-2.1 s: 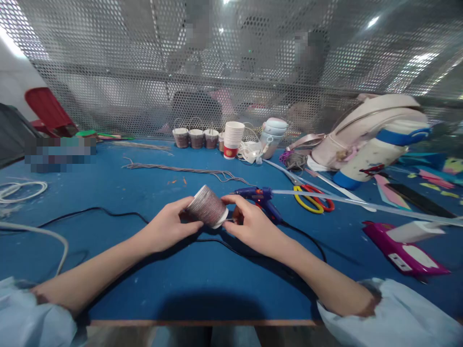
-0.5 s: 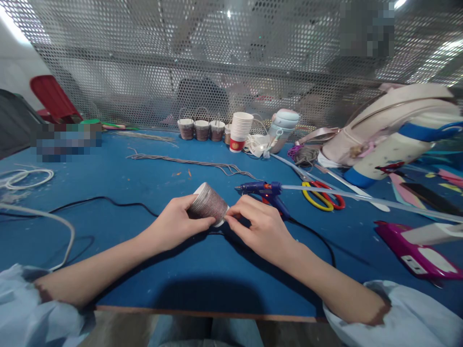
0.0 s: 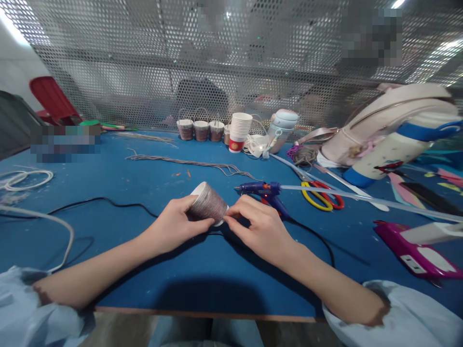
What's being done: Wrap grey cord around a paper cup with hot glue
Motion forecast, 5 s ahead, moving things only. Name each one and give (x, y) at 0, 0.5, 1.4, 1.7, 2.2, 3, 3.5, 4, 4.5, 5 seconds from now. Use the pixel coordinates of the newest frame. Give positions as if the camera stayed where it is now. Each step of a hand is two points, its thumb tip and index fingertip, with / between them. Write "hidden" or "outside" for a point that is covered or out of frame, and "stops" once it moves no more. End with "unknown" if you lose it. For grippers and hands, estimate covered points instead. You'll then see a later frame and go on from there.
cord-wrapped paper cup: (209, 204) (208, 198) (199, 188) (200, 190) (204, 193) (206, 195) (208, 195) (209, 196) stops
blue hot glue gun: (264, 192) (264, 192) (263, 191) (268, 194) (261, 210) (262, 215) (266, 218) (272, 212) (273, 210) (275, 205)
left hand: (215, 219)/(215, 215) (208, 214)/(212, 205) (205, 199)/(207, 188) (205, 201)/(208, 193) (207, 206)/(210, 198) (207, 208)/(211, 202) (208, 208)/(213, 203) (207, 210)/(212, 202) (206, 210)/(212, 204) (206, 211)/(211, 206)
right hand: (230, 214)/(228, 221) (234, 211)/(230, 215) (260, 199)/(259, 198) (260, 201)/(260, 213) (249, 216)/(257, 223) (252, 223)/(256, 228) (255, 225)/(258, 229) (257, 219)/(266, 227) (257, 218)/(268, 227) (262, 212)/(262, 219)

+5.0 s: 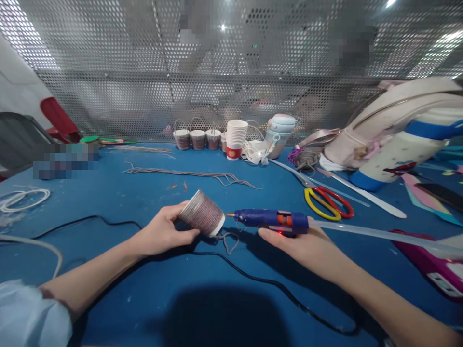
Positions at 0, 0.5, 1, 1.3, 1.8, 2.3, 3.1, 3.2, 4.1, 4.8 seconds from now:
cord-wrapped paper cup: (203, 214) (205, 211) (201, 205) (198, 202) (194, 204) (197, 213) (200, 218) (200, 218) (201, 219) (200, 223)
blue hot glue gun: (272, 221) (264, 203) stops
grey cord: (229, 240) (229, 240) (229, 240) (229, 240) (216, 234) (221, 222) (223, 222) stops
left hand: (200, 228)/(206, 221) (202, 226)/(209, 218) (201, 221)/(207, 212) (199, 218)/(203, 209) (196, 220)/(202, 210) (199, 227)/(206, 218) (200, 234)/(206, 226) (201, 234)/(206, 226) (199, 236)/(206, 229) (196, 240)/(207, 233)
right hand: (260, 227)/(261, 233) (257, 208)/(255, 206) (277, 222)/(302, 230) (269, 242)/(283, 250) (206, 231)/(215, 219) (221, 223)/(215, 228) (224, 222)/(219, 226) (225, 221)/(220, 227) (225, 221)/(222, 226) (225, 221)/(225, 229)

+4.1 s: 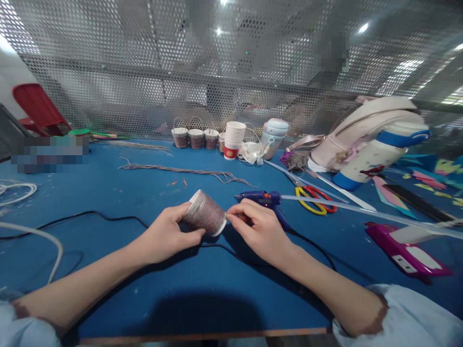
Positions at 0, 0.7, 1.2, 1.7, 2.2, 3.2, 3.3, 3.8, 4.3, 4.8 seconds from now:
cord-wrapped paper cup: (205, 213) (205, 217) (206, 218) (207, 213) (206, 211) (194, 195) (196, 196) (198, 199) (201, 202) (201, 203)
blue hot glue gun: (264, 200) (264, 200) (264, 200) (264, 200) (264, 200) (264, 200) (264, 200) (261, 205) (255, 220) (255, 227)
grey cord: (227, 216) (229, 218) (232, 219) (229, 225) stops
left hand: (205, 229)/(210, 223) (201, 233)/(211, 227) (199, 234)/(208, 231) (201, 227)/(209, 208) (210, 225)/(209, 216) (201, 206)/(198, 199) (203, 208)/(201, 200) (205, 211)/(204, 204) (208, 214)/(206, 206) (207, 214)/(206, 207)
right hand: (229, 215)/(226, 219) (229, 215)/(228, 222) (232, 218)/(226, 215) (228, 221)/(219, 210) (227, 219)/(219, 211) (278, 227)/(294, 238) (273, 215)/(281, 217) (253, 213)/(260, 232) (244, 227)/(249, 233) (245, 233)/(253, 239)

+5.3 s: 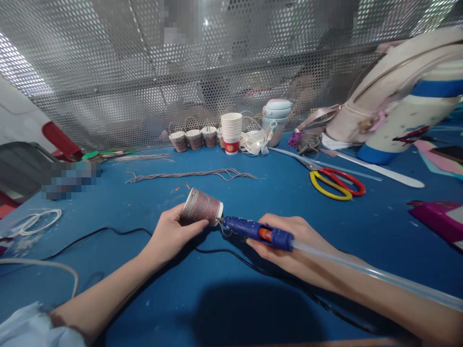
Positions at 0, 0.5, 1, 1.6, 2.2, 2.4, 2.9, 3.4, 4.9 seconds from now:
cord-wrapped paper cup: (203, 207) (202, 208) (203, 208) (203, 209) (203, 211) (203, 212) (203, 213) (202, 211) (194, 204)
blue hot glue gun: (259, 232) (260, 233) (264, 228) (269, 220) (272, 214) (273, 214) (273, 207) (265, 196) (280, 193)
grey cord: (226, 230) (226, 230) (226, 230) (226, 230) (226, 230) (226, 230) (226, 230) (226, 230) (214, 211)
left hand: (209, 220)/(209, 210) (209, 221)/(209, 211) (209, 221)/(209, 211) (207, 224)/(209, 212) (206, 228)/(208, 216) (206, 228)/(209, 218) (205, 231)/(207, 220) (206, 226)/(208, 214) (200, 215)/(197, 209)
right hand: (251, 239)/(265, 244) (252, 239)/(263, 245) (254, 234)/(263, 240) (255, 228)/(269, 237) (260, 222)/(269, 237) (260, 223)/(269, 238) (262, 215)/(278, 234) (258, 201)/(256, 202) (216, 209)/(214, 214)

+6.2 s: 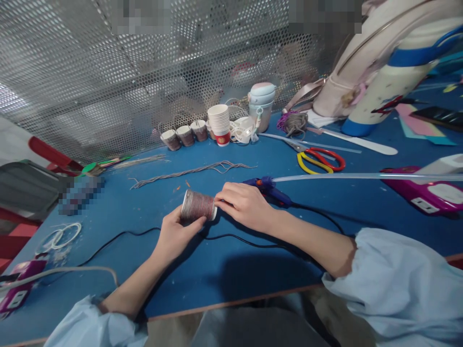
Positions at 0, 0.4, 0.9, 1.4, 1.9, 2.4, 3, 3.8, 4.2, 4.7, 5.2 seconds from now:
cord-wrapped paper cup: (199, 206) (199, 206) (196, 207) (197, 207) (197, 210) (196, 212) (195, 215) (201, 205) (200, 202) (198, 197) (202, 197)
grey cord: (216, 204) (217, 202) (218, 202) (217, 202) (218, 206) (217, 208) (215, 228) (219, 218) (220, 211) (220, 204) (224, 207)
left hand: (205, 217)/(204, 208) (204, 217)/(204, 209) (200, 221)/(201, 214) (201, 224)/(202, 217) (198, 226)/(200, 222) (198, 224)/(197, 226) (185, 205)/(194, 208) (195, 207)/(201, 199) (188, 201)/(194, 192) (190, 199)/(192, 193) (194, 211)/(189, 190)
right hand: (215, 202)/(217, 203) (217, 200)/(216, 202) (217, 199)/(217, 201) (218, 200)/(217, 204) (215, 204)/(218, 209) (215, 206)/(218, 212) (211, 228)/(206, 210) (213, 214)/(216, 216) (216, 204)/(221, 206) (214, 200)/(223, 207) (219, 206)/(214, 195)

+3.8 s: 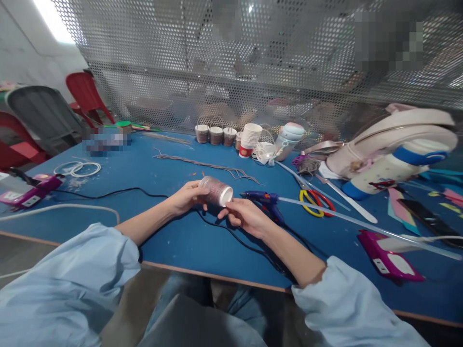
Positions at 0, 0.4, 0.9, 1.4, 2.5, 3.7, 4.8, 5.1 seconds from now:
blue hot glue gun: (265, 200) (265, 200) (265, 200) (265, 200) (265, 200) (265, 200) (259, 210) (257, 212)
grey cord: (225, 208) (228, 203) (230, 197) (232, 202) (228, 205) (230, 219) stops
left hand: (212, 191)/(217, 188) (209, 184)/(214, 180) (210, 183)/(213, 180) (209, 194)/(211, 176) (217, 203)/(208, 193) (215, 193)/(215, 186) (221, 196)/(222, 191) (222, 198)/(222, 193)
right hand: (223, 203)/(223, 206) (230, 196)/(230, 200) (230, 192)/(231, 201) (230, 199)/(227, 189) (232, 202)/(225, 198) (254, 247)/(250, 237) (251, 213)/(255, 217) (251, 215)/(254, 219)

